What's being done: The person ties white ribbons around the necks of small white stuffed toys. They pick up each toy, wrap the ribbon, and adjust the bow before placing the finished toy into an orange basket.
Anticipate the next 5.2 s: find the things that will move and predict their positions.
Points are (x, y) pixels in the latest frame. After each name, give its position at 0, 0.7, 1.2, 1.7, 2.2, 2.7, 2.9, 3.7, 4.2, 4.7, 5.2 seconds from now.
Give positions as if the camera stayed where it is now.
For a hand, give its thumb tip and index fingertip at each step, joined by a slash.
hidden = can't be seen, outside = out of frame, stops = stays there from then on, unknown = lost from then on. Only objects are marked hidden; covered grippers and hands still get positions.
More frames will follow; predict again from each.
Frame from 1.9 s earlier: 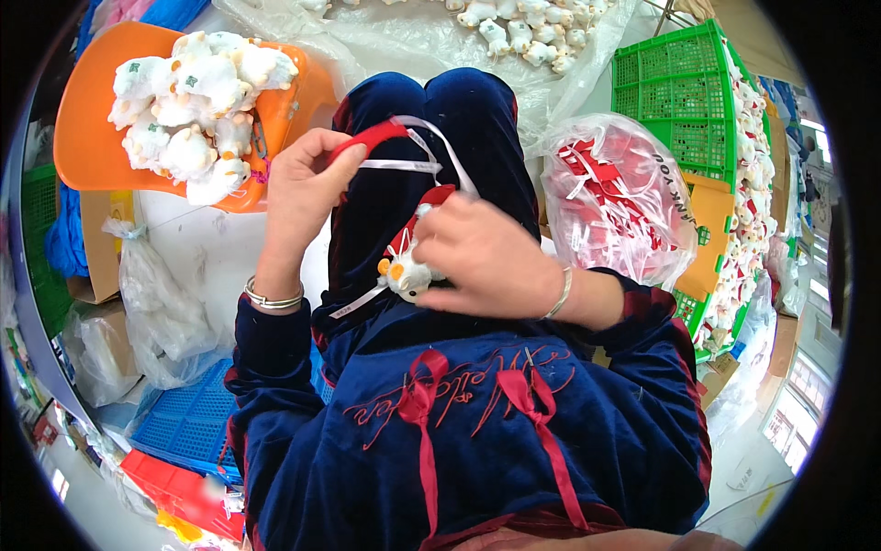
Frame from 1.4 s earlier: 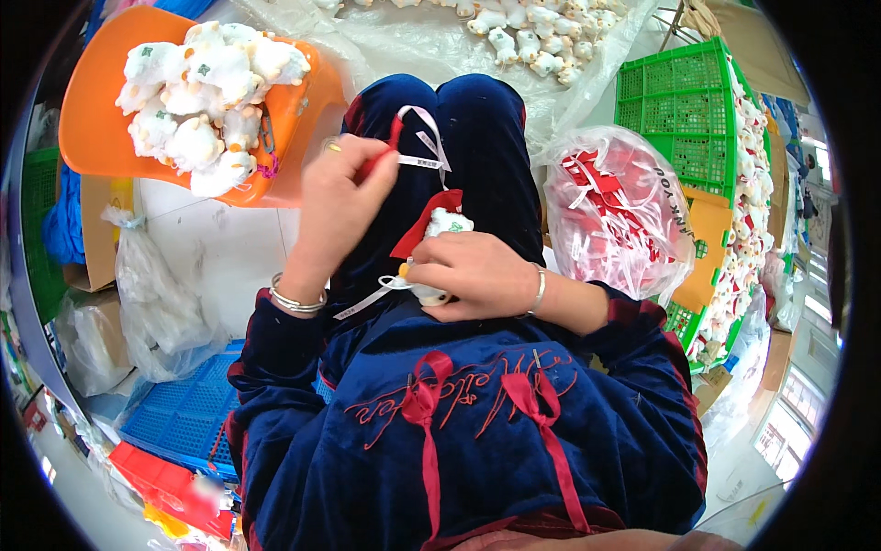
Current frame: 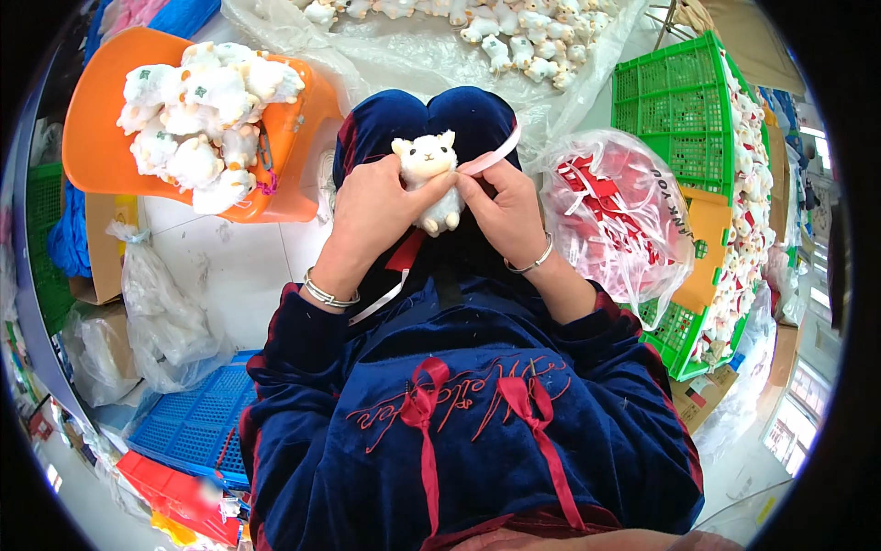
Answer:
small white stuffed toy: (431, 183) (438, 173) (441, 171) (443, 173) (432, 183) (428, 175) (427, 181) (458, 177) stops
white ribbon with red cape: (461, 169) (449, 164) (436, 149) (453, 144) (437, 138) (458, 129) (453, 140) (468, 139) (467, 130) (467, 143) (460, 152)
left hand: (446, 181)/(411, 180) (429, 180)/(415, 181) (434, 154)/(432, 159) (449, 152)/(447, 165) (462, 136)/(448, 150) (454, 118)/(450, 126) (459, 120)/(454, 120) (468, 165)/(457, 152) (482, 159)/(474, 149) (462, 150)/(467, 148) (449, 158)/(453, 151)
right hand: (459, 181)/(459, 177) (454, 168)/(462, 166) (447, 168)/(451, 162) (453, 165)/(455, 161) (454, 177)/(456, 172) (459, 153)/(452, 147) (452, 164)/(447, 157) (475, 153)/(478, 150) (474, 142)/(477, 142) (512, 135)/(512, 136) (499, 155)/(517, 126)

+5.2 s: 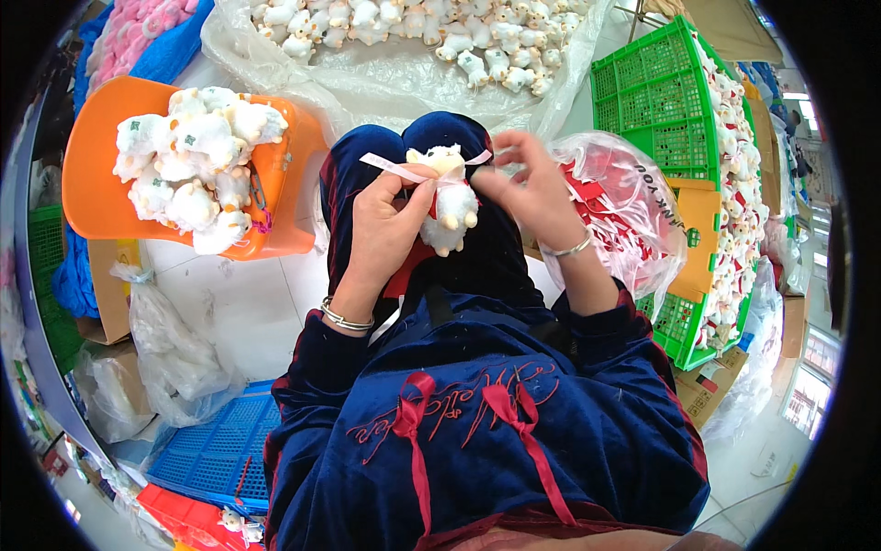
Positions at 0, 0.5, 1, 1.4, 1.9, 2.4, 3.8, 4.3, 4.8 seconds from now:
left hand: (429, 185)/(433, 177) (406, 181)/(413, 178) (426, 197)/(429, 189) (449, 208)/(450, 198) (452, 201)/(457, 193) (434, 181)/(435, 171) (438, 191)/(438, 181) stops
right hand: (476, 176)/(493, 144) (446, 218)/(461, 169) (457, 179)/(460, 179) (461, 146)/(454, 167) (495, 133)/(477, 157) (494, 156)/(498, 158) (497, 112)/(460, 139) (465, 143)/(454, 154) (449, 159)/(438, 162)

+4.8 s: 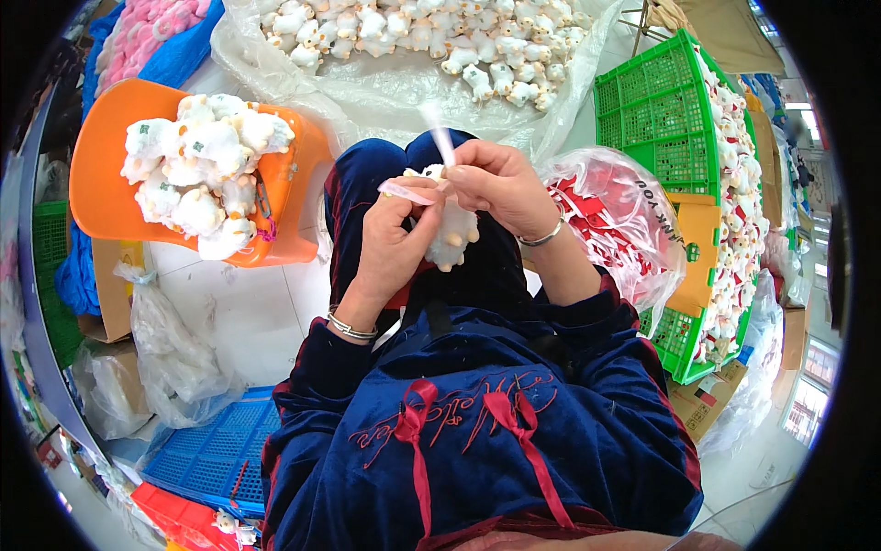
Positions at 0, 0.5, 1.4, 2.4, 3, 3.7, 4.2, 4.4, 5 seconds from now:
small white stuffed toy: (447, 218) (438, 215) (439, 220) (427, 211) (417, 216) stops
white ribbon with red cape: (438, 187) (435, 195) (429, 206) (417, 207) (415, 217) stops
left hand: (439, 205)/(438, 199) (428, 197)/(429, 188) (441, 211)/(442, 204) (400, 213)/(398, 209) (394, 221)/(420, 229) (339, 206)/(354, 236) (422, 223)/(410, 219) (411, 224)/(399, 221) (410, 211)/(416, 222)
right hand: (451, 175)/(440, 177) (449, 213)/(448, 208) (431, 202)/(432, 191) (439, 199)/(454, 200) (420, 220)/(417, 203) (422, 221)/(421, 201) (420, 224)/(419, 203) stops

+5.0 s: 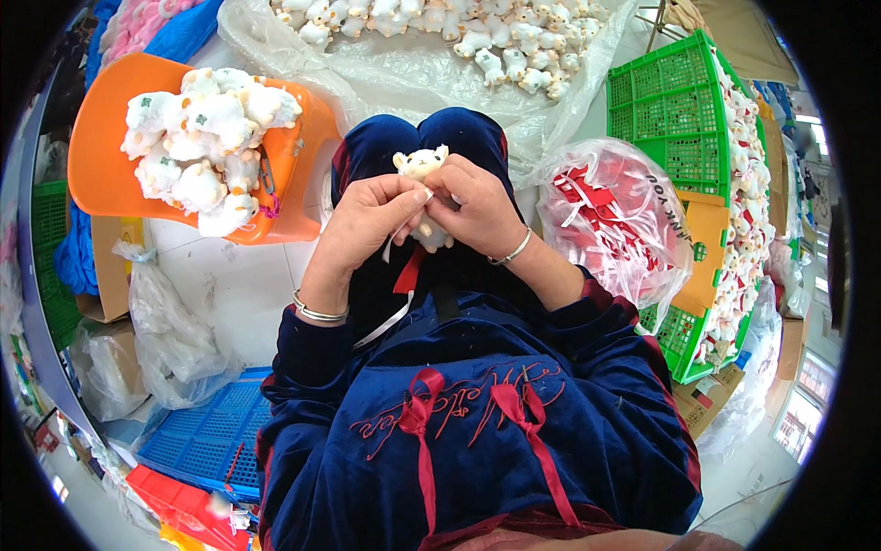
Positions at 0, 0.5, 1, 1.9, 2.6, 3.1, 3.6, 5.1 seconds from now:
small white stuffed toy: (428, 198) (432, 198) (435, 197) (443, 196) (447, 194) stops
white ribbon with red cape: (425, 196) (437, 188) (440, 181) (443, 175) (450, 173) (459, 170) (464, 170) (468, 187)
left hand: (421, 190)/(426, 203) (434, 191)/(436, 197) (435, 189)/(438, 184) (446, 185)/(452, 175) (454, 184)/(460, 169) (462, 176)/(468, 169) (467, 179)/(473, 170) (464, 190)/(465, 186)
right hand: (426, 200)/(433, 189) (442, 188)/(445, 183) (446, 182)/(444, 182) (443, 173)/(451, 177) (454, 176)/(462, 176) (460, 164)/(466, 170) (467, 166)/(478, 167) (472, 182)/(469, 179)

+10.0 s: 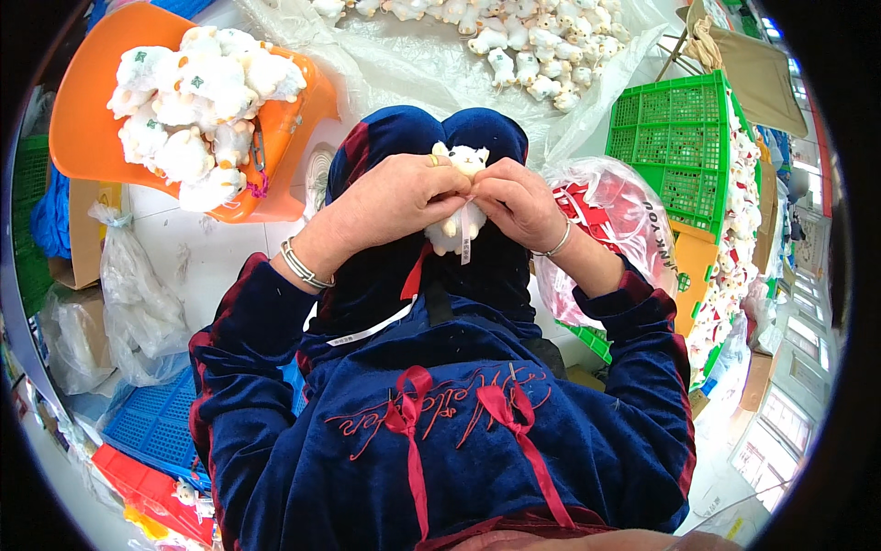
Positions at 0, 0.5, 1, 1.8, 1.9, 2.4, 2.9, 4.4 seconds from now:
right hand: (473, 202)/(476, 192) (474, 201)/(482, 192) (474, 204)/(483, 198) (472, 202)/(481, 195) (473, 202)/(480, 195) (493, 194)/(497, 187) (472, 203)/(477, 194) (469, 205)/(479, 200)

